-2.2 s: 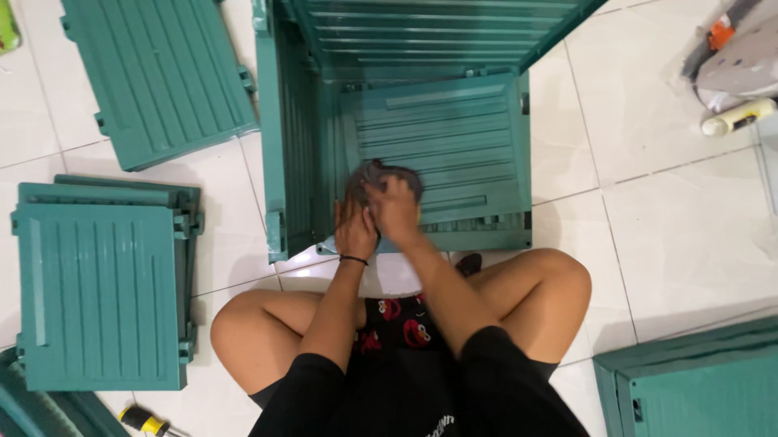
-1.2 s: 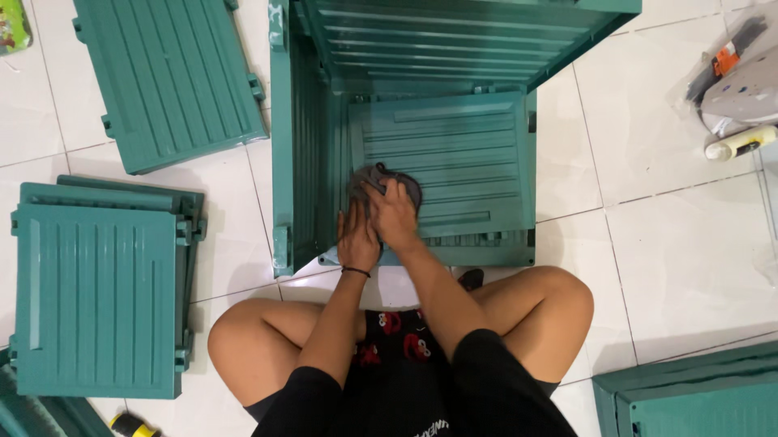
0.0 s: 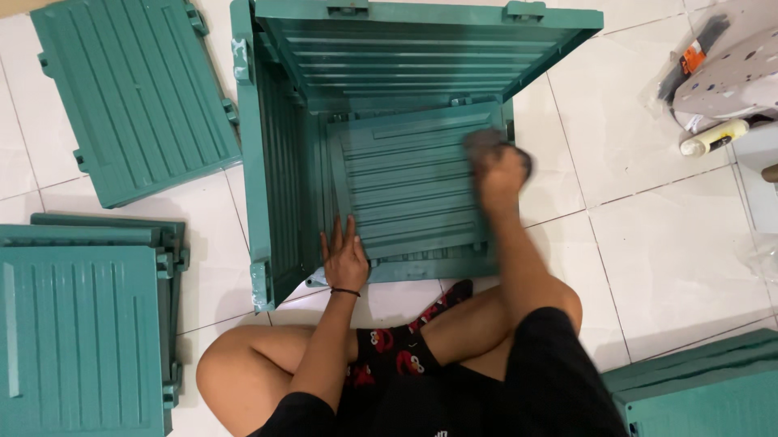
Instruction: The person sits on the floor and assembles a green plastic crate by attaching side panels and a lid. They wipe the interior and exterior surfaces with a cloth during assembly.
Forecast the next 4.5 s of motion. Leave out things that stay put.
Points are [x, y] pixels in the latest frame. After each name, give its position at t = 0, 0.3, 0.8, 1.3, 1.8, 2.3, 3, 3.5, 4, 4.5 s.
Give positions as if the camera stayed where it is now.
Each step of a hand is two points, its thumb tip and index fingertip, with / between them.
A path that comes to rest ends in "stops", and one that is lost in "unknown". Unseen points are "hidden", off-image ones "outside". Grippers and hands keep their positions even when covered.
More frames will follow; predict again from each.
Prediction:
gray cloth: [492, 152] [441, 147] [441, 154] [388, 167] [397, 122] [447, 109] [499, 116] [519, 212] [443, 252] [438, 257]
green ribbed plastic panel: [416, 180] [419, 183] [425, 182] [429, 183] [427, 181] [424, 185] [421, 186] [430, 183] [434, 187] [441, 194]
right hand: [479, 159]/[487, 149] [436, 158]/[438, 147] [435, 164]/[447, 149] [401, 179]/[392, 170] [394, 138]/[392, 127] [443, 120]/[451, 105] [485, 124]/[492, 111] [519, 214]/[518, 201] [443, 259]/[436, 252] [448, 265]/[438, 259]

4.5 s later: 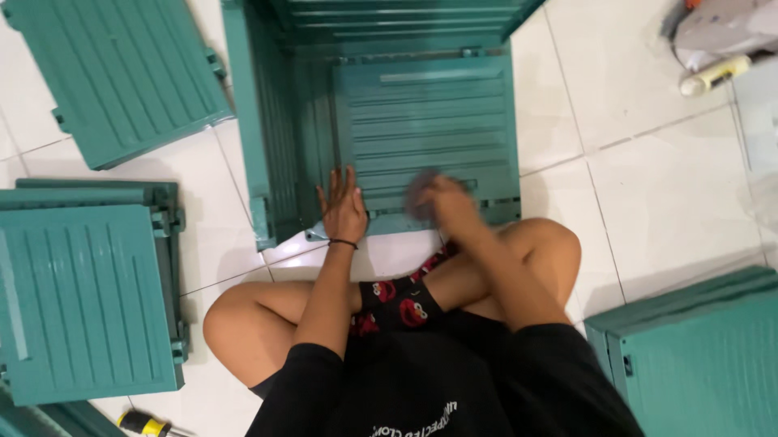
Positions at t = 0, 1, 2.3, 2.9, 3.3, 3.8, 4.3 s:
gray cloth: [425, 195] [569, 209] [577, 233] stops
green ribbed plastic panel: [425, 134] [423, 143] [443, 143] [527, 137] [578, 161] [642, 116] [554, 114]
left hand: [357, 189]/[349, 164] [364, 195]/[347, 180] [371, 224]/[357, 211] [389, 233]/[377, 211] [463, 254]/[458, 197] [398, 237]/[400, 203] [373, 221]/[372, 185]
right hand: [437, 205]/[427, 199] [576, 217]/[580, 208] [543, 207]/[547, 191] [525, 234]/[518, 212] [631, 245]/[642, 222] [685, 153]/[699, 141] [607, 106]/[628, 95]

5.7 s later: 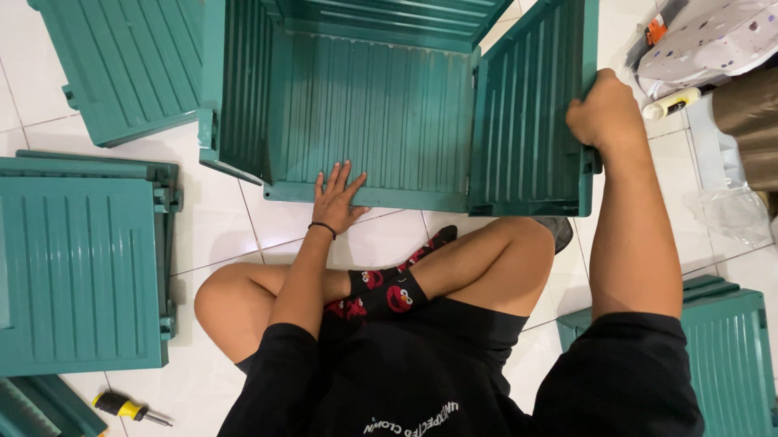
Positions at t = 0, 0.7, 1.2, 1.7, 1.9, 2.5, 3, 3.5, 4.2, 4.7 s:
green ribbed plastic panel: [532, 115] [527, 115] [545, 120] [558, 132] [538, 134] [532, 154] [507, 134] [504, 108] [567, 124] [562, 115]
left hand: [368, 212]/[364, 174] [369, 211]/[366, 174] [370, 212]/[366, 174] [398, 176]/[392, 147] [413, 169]/[409, 148] [421, 194]/[438, 189] [420, 215]/[422, 203] [365, 204]/[363, 174] [492, 242]/[514, 204] [475, 223]/[480, 190]
right hand: [576, 103]/[599, 87] [568, 105]/[589, 90] [597, 107]/[620, 86] [652, 141]/[645, 117] [643, 129]/[642, 108] [604, 150]/[613, 126] [553, 180]/[547, 172] [550, 183]/[558, 164] [593, 156]/[599, 124] [604, 131]/[607, 94]

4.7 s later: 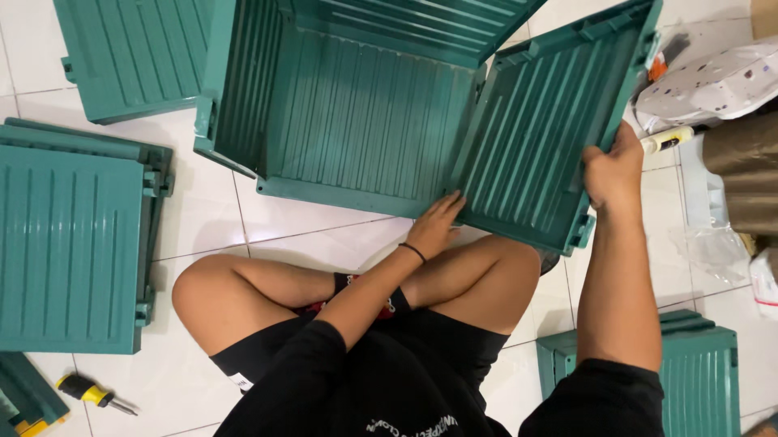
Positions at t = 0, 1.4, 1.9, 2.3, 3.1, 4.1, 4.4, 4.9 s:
green ribbed plastic panel: [553, 134] [537, 121] [529, 120] [530, 114] [542, 120] [548, 101] [565, 101] [545, 93]
left hand: [459, 231]/[468, 198] [443, 214]/[467, 201] [440, 208]/[465, 196] [440, 209]/[460, 196] [444, 206]/[454, 194] [458, 193]/[465, 184] [483, 155]/[475, 138] [485, 126]/[485, 93]
right hand: [591, 153]/[597, 117] [561, 204]/[559, 192] [479, 209]/[485, 213] [453, 223]/[453, 222] [447, 115]/[476, 90] [500, 201]/[504, 196] [661, 192]/[635, 184] [538, 174]/[547, 169]

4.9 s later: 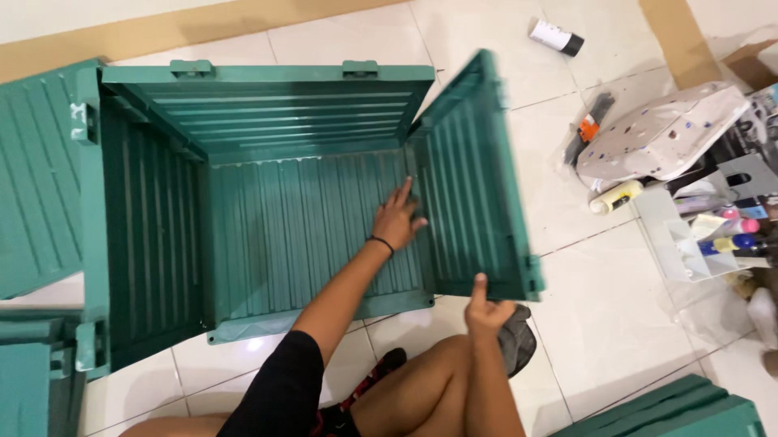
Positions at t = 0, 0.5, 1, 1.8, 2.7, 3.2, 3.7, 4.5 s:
green ribbed plastic panel: [472, 188] [456, 190] [480, 195] [496, 195] [467, 190] [472, 196] [480, 203] [466, 201]
left hand: [423, 227]/[416, 196] [418, 205]/[412, 176] [404, 190]/[417, 171] [405, 190]/[417, 174] [403, 300]/[422, 279] [407, 301]/[419, 282] [407, 306]/[423, 281] [405, 307]/[425, 281]
right hand: [479, 277]/[488, 269] [443, 322]/[466, 317] [395, 194]/[415, 169] [398, 188]/[418, 169] [411, 333]/[424, 292] [415, 319]/[424, 283] [432, 302]/[452, 295] [413, 326]/[426, 306]

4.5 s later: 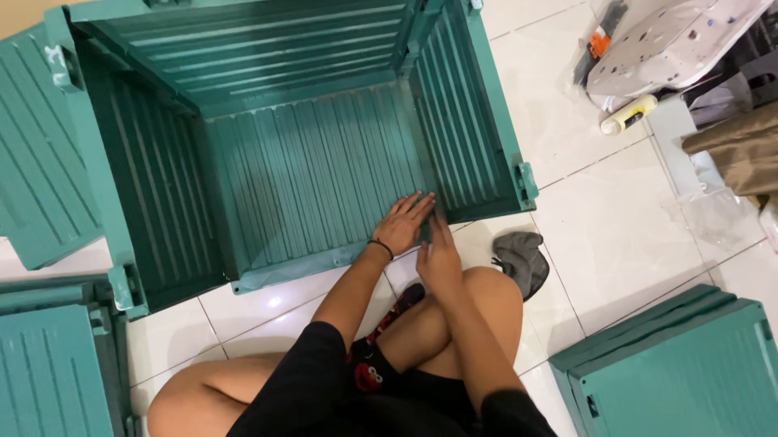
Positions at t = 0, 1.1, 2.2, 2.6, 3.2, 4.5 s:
green ribbed plastic panel: [466, 115] [450, 135] [433, 177] [428, 179] [430, 185] [384, 176]
partly assembled green plastic crate: [310, 146] [310, 146] [285, 168] [285, 175] [292, 176] [272, 187]
left hand: [414, 230]/[431, 202] [411, 238]/[413, 208] [361, 57]/[360, 0] [354, 59]/[363, 24] [148, 306]/[48, 295] [158, 332]/[142, 330]
right hand: [423, 243]/[434, 223] [407, 240]/[406, 220] [430, 106]/[441, 49] [424, 106]/[441, 48] [445, 205]/[439, 160] [418, 223]/[426, 176]

